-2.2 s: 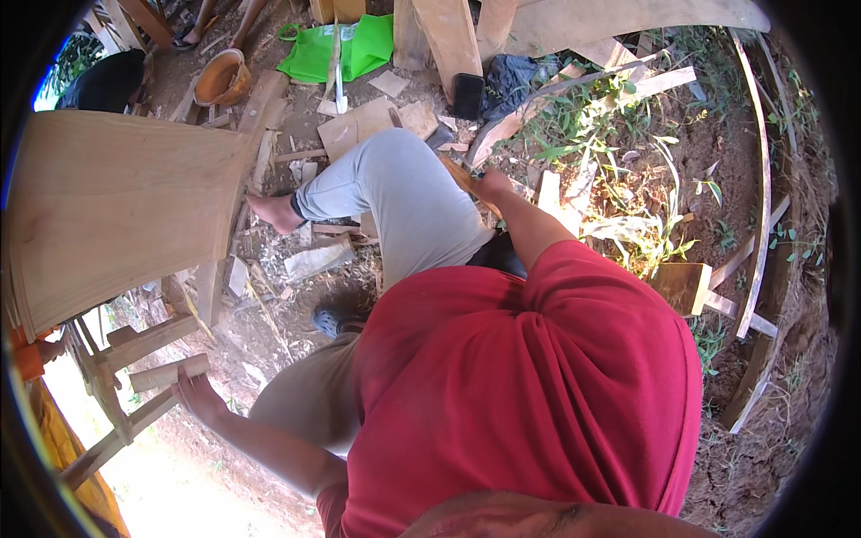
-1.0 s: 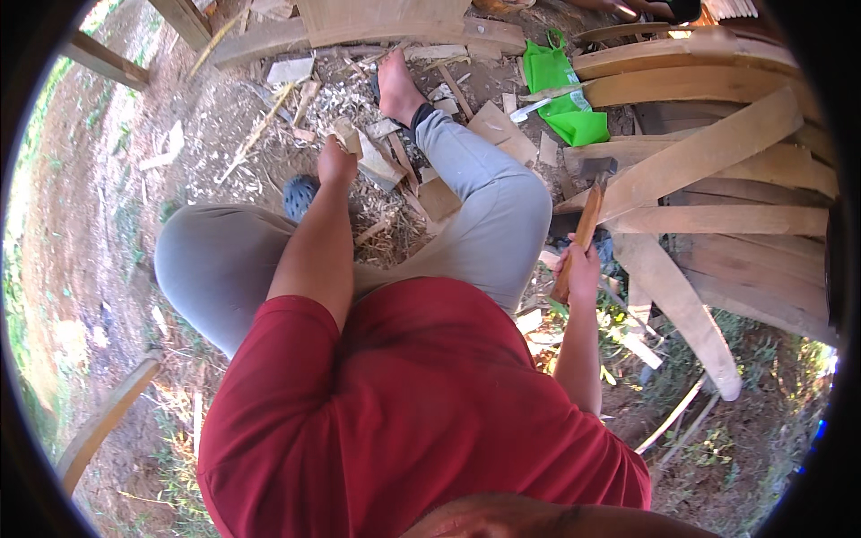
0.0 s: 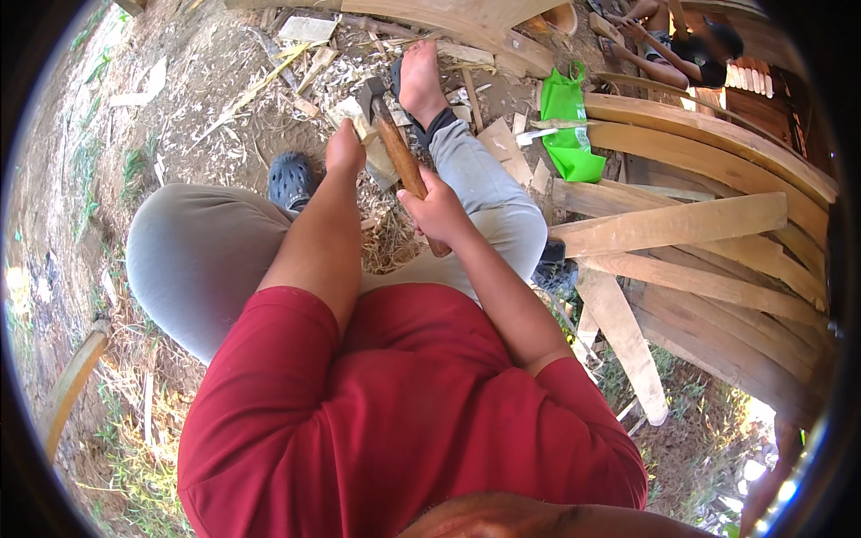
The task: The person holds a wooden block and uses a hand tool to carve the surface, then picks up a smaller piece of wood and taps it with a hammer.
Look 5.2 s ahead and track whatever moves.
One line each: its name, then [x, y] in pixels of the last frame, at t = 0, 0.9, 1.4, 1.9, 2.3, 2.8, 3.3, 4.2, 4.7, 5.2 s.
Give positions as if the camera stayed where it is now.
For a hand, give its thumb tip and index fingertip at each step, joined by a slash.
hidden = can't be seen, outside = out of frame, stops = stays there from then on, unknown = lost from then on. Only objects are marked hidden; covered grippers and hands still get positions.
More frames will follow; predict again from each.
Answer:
left hand: [353, 141]/[350, 131] [363, 146]/[347, 123] [361, 127]/[349, 109] [367, 135]/[357, 119] stops

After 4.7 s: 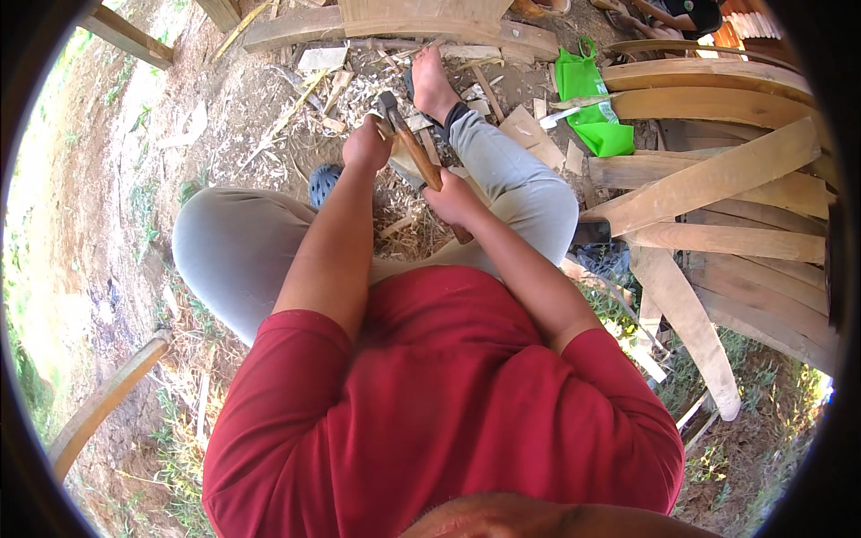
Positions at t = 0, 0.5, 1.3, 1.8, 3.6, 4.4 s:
hatchet with wooden handle: [416, 151] [414, 149] [414, 144] [410, 139] [422, 145] [435, 134]
small pale wooden block: [385, 128] [385, 131] [384, 127] [387, 129] [397, 137] [403, 115]
left hand: [389, 138]/[377, 124] [390, 137]/[377, 124] [391, 135]/[376, 122] [393, 137]/[379, 123] [389, 126]/[387, 123] [406, 127]/[393, 108]
right hand: [425, 189]/[430, 172] [423, 186]/[427, 170] [423, 181]/[431, 160] [427, 177]/[430, 139] [434, 182]/[441, 145] [443, 171]/[455, 135]

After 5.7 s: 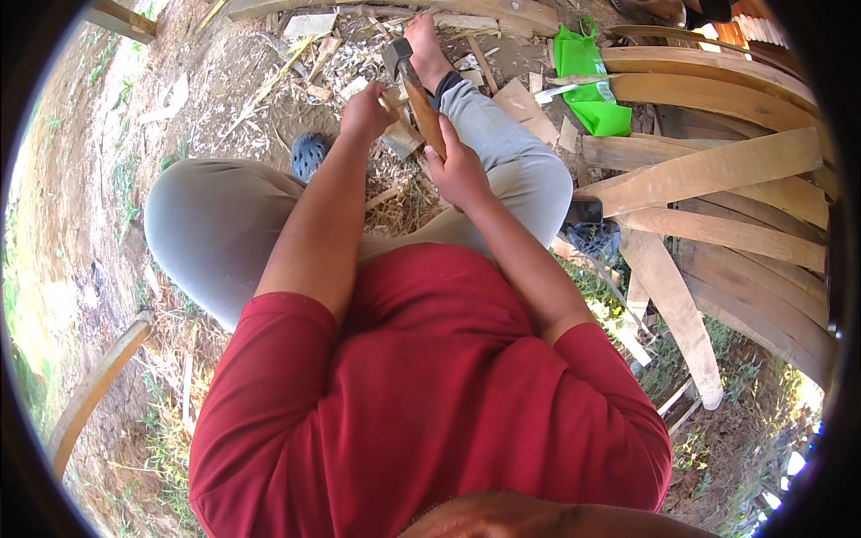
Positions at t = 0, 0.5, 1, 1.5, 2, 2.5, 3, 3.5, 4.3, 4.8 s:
left hand: [396, 116]/[384, 92] [391, 115]/[377, 93] [389, 113]/[376, 93] [389, 112]/[373, 91] [386, 111]/[371, 95] [386, 112]/[371, 95] [385, 113]/[371, 95] [388, 103]/[378, 87] stops
right hand: [430, 150]/[441, 116] [427, 152]/[436, 120] [424, 146]/[437, 136] [423, 147]/[436, 141] [422, 146]/[435, 142] [423, 146]/[436, 142] [424, 153]/[437, 147] [425, 146]/[439, 143] [420, 139]/[432, 134] [418, 140]/[430, 134]

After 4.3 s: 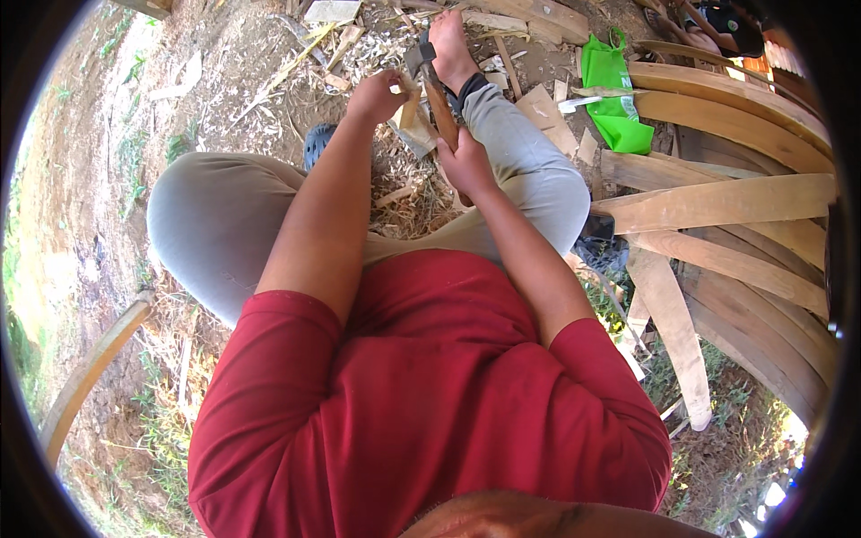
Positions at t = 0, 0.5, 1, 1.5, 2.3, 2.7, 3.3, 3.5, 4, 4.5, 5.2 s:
hatchet with wooden handle: [439, 108] [435, 109] [430, 119] [434, 134] [430, 133] [430, 132] [429, 135] [428, 134] [433, 118] [441, 119] [441, 104]
small pale wooden block: [408, 87] [410, 90] [384, 83] hidden hidden hidden hidden hidden hidden hidden hidden
left hand: [410, 96]/[399, 75] [408, 98]/[398, 82] [377, 88]/[368, 68] [437, 63]/[419, 71] [425, 55]/[406, 65] [428, 54]/[411, 69] [426, 51]/[410, 67] [425, 53]/[409, 70] [446, 17]/[428, 9] [351, 11]/[331, 1] outside
right hand: [440, 142]/[453, 137] [438, 143]/[451, 137] [437, 157]/[450, 154] [439, 164]/[450, 156] [438, 169]/[450, 158] [437, 168]/[449, 156] [436, 167]/[447, 157] [437, 167]/[447, 161] [441, 156]/[454, 153] [448, 157]/[463, 154] [445, 147]/[458, 134]

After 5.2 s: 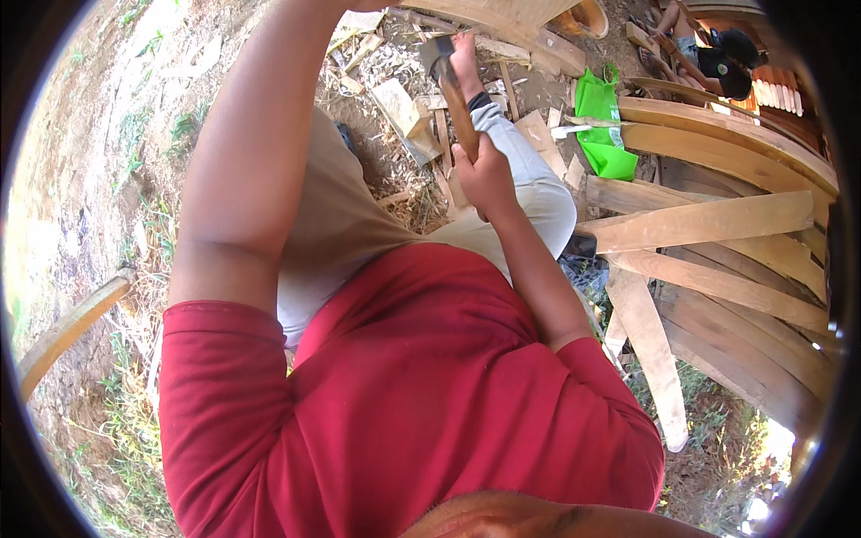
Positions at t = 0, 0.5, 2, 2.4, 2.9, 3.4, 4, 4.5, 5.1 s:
hatchet with wooden handle: [457, 110] [538, 82] [448, 131] [445, 127] [451, 113] [446, 124] [452, 122] stops
left hand: outside outside [386, 87]/[386, 89] [402, 103]/[404, 106] stops
right hand: [457, 148]/[468, 140] [502, 116]/[509, 113] [451, 169]/[464, 169] [448, 165]/[462, 165] [451, 148]/[462, 147] [451, 158]/[465, 160] stops

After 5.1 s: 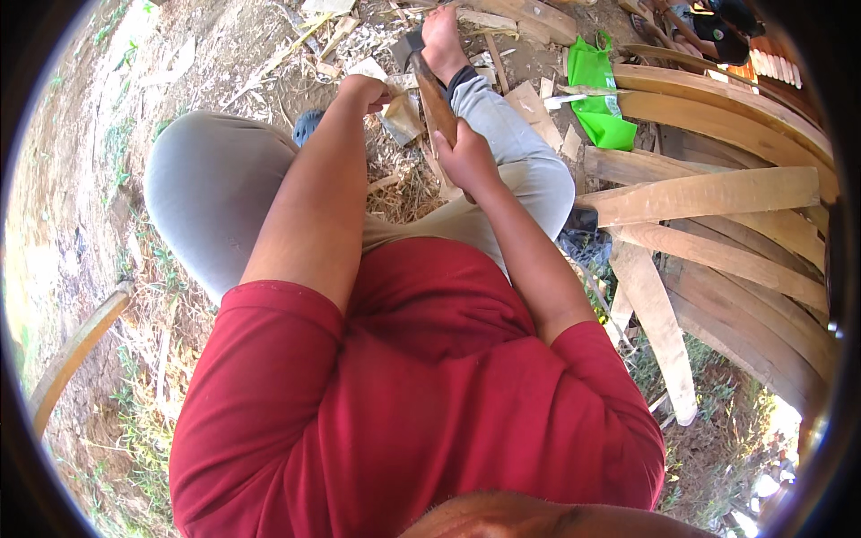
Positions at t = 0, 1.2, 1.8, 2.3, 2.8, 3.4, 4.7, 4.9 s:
hatchet with wooden handle: [433, 101] [423, 113] [417, 112] [420, 112] [430, 112] [434, 88] [465, 46] [453, 67]
left hand: [383, 89]/[386, 93] outside outside outside outside outside outside outside
right hand: [438, 134]/[453, 134] [431, 145]/[446, 144] [430, 146]/[447, 144] [431, 146]/[447, 144] [435, 141]/[451, 141] [438, 124]/[454, 122] [449, 90]/[459, 86] [439, 113]/[451, 109]

